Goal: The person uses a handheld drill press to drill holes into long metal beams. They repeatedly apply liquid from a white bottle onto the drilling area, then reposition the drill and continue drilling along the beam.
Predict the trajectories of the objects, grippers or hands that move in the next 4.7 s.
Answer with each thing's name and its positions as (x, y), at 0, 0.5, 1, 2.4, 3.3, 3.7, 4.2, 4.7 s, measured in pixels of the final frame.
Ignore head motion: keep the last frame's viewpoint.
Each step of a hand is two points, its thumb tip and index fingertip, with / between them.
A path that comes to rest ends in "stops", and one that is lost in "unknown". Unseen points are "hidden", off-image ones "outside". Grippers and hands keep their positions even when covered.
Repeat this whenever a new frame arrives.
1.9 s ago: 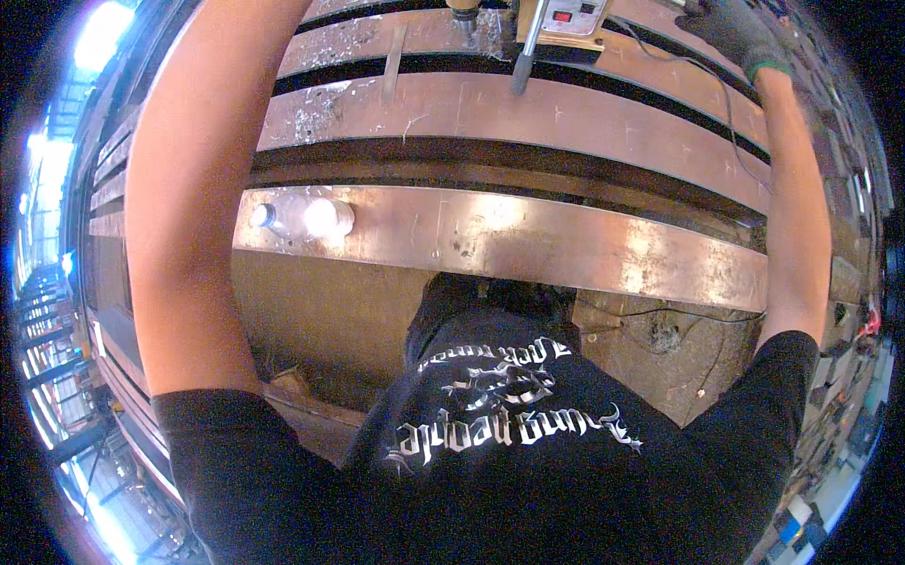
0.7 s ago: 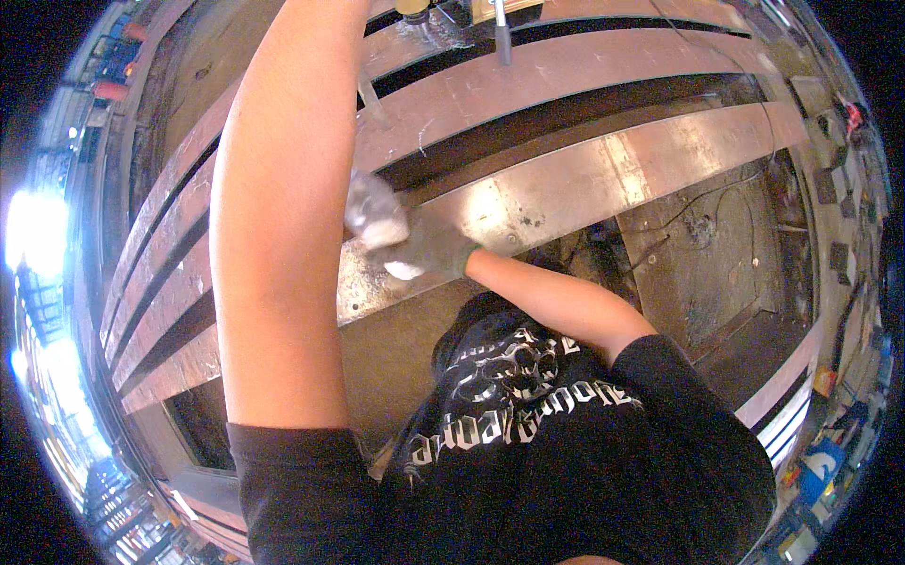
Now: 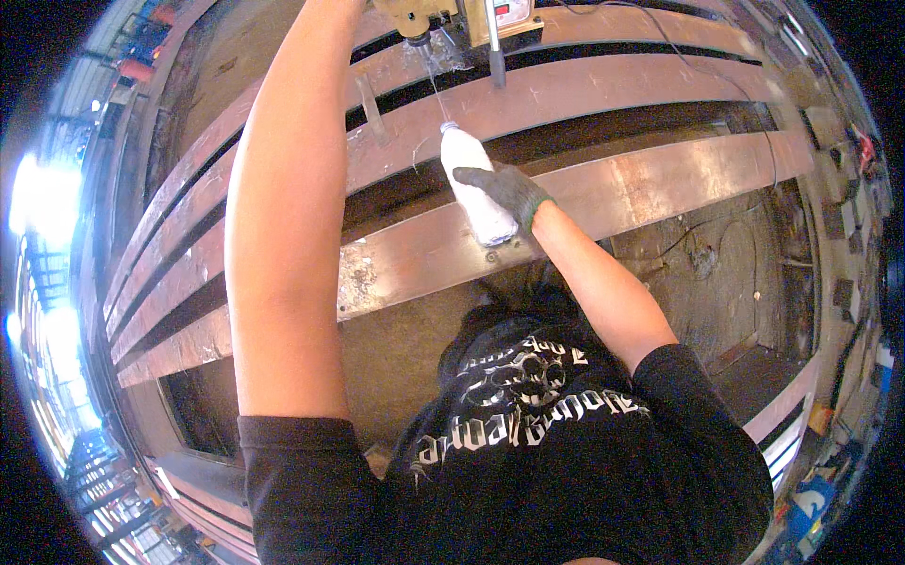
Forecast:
plastic bottle of white liquid: (478, 185) (495, 172) (498, 165) stops
left hand: outside outside outside outside outside outside/(350, 4) stops
right hand: (457, 176)/(464, 180) (465, 167)/(475, 175) (465, 157)/(475, 170) stops

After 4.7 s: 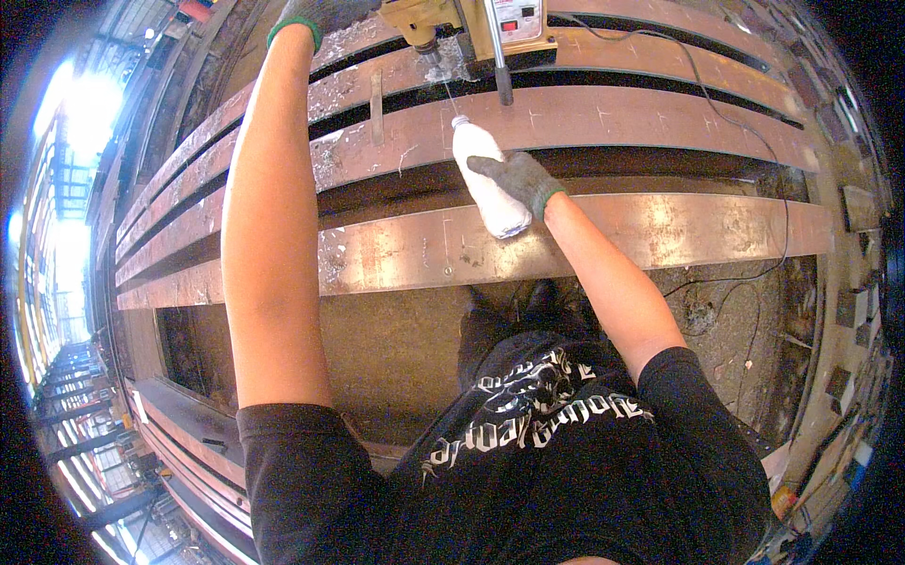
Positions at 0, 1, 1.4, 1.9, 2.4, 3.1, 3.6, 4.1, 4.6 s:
plastic bottle of white liquid: (489, 178) (483, 210) (483, 210) (511, 188) (484, 167) (479, 157) stops
yellow magnetic drill press: (481, 27) outside outside outside stops
left hand: outside/(366, 3) outside/(401, 2) (413, 23)/(418, 17) (538, 217)/(507, 175) (513, 164)/(525, 158) (507, 148)/(525, 148) stops
right hand: (470, 166)/(483, 176) (496, 62)/(501, 33) (302, 23)/outside (331, 46)/(344, 21) (328, 45)/(342, 21) (326, 46)/(338, 23) (327, 47)/(341, 23) stops

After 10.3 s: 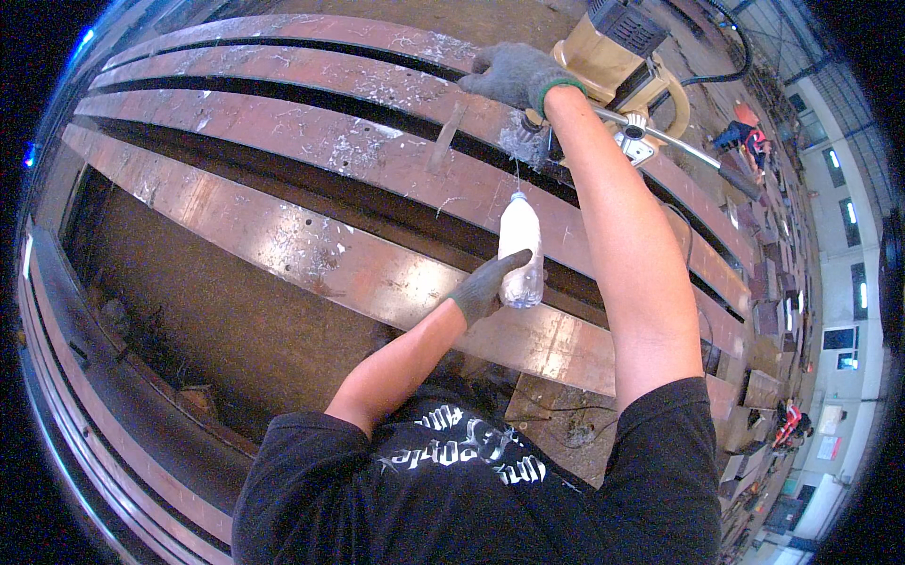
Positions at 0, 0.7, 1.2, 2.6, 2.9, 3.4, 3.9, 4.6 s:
right hand: (458, 88)/(478, 71) (460, 87)/(477, 74) (463, 86)/(479, 76) (461, 86)/(476, 78) (463, 73)/(483, 75) (464, 85)/(485, 87) (462, 105)/(487, 106) (463, 106)/(487, 101)

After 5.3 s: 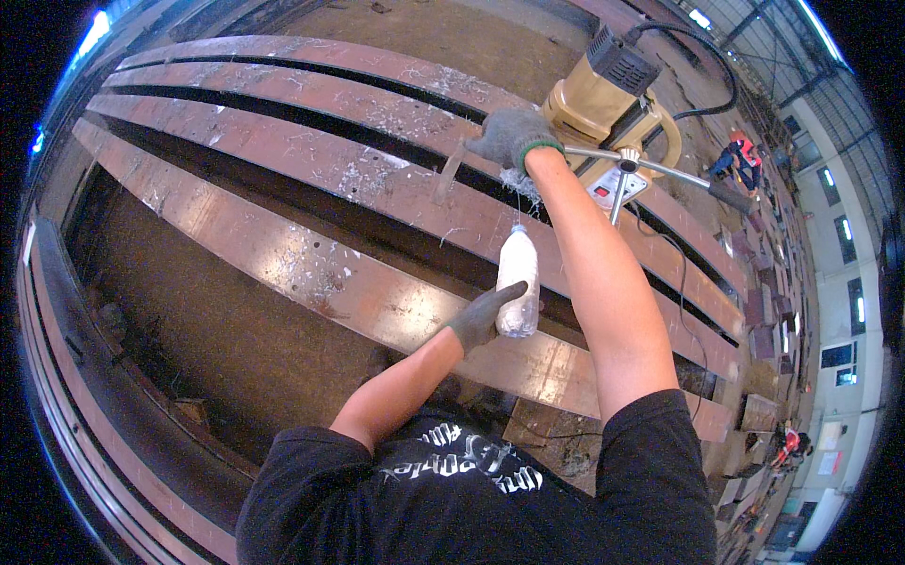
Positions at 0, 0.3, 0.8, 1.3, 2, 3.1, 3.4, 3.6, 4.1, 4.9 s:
plastic bottle of white liquid: (518, 284) (516, 281) (435, 265) (348, 290) (363, 304) stops
yellow magnetic drill press: (609, 130) (605, 133) (603, 136) (600, 147) (587, 136) (614, 134) (612, 151) (609, 153) (612, 166) (616, 203)
left hand: (523, 284)/(531, 287) (527, 295)/(524, 278) (455, 310)/(430, 269) (377, 304)/(347, 282) (356, 356)/(310, 332) (664, 28)/outside (661, 27)/(651, 4) (655, 24)/(655, 16) (645, 32)/outside (646, 49)/(649, 43)
right hand: (468, 142)/(492, 139) (468, 141)/(495, 137) (479, 134)/(497, 129) (690, 235)/(677, 233) (588, 199)/(592, 189) (602, 220)/(603, 234) (567, 232)/(572, 243) (554, 231)/(562, 237) (596, 277)/(601, 274) (610, 310)/(619, 304)

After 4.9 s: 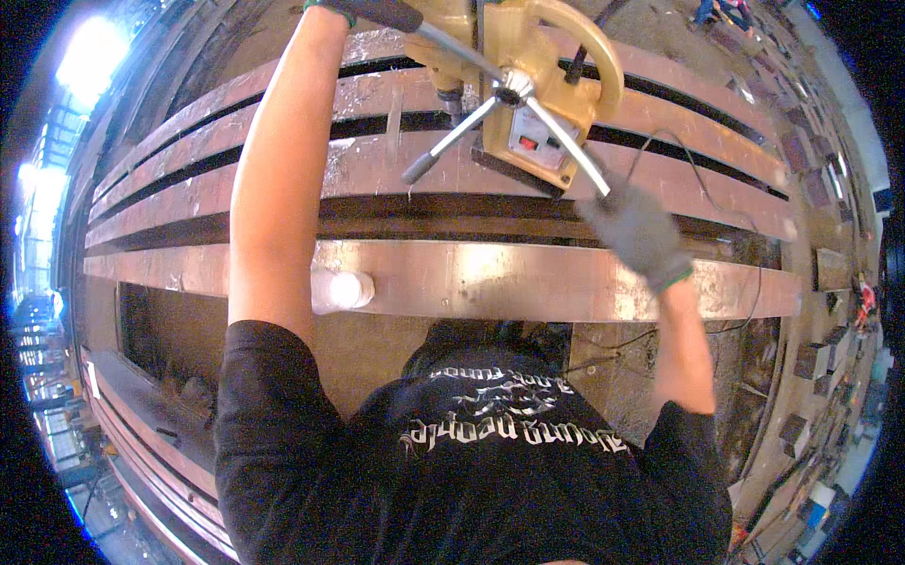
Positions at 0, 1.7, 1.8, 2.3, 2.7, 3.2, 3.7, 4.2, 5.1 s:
yellow magnetic drill press: (520, 82) (530, 152) (529, 156) (521, 156) (524, 155) (528, 128) (524, 112) (521, 134) (511, 146)
right hand: (589, 202)/(604, 191) (588, 190)/(611, 174) (597, 187)/(619, 176) (619, 178)/(636, 168) (618, 168)/(645, 171) (619, 172)/(643, 164) (620, 165)/(641, 161) (625, 162)/(645, 161) (639, 156)/(656, 151)

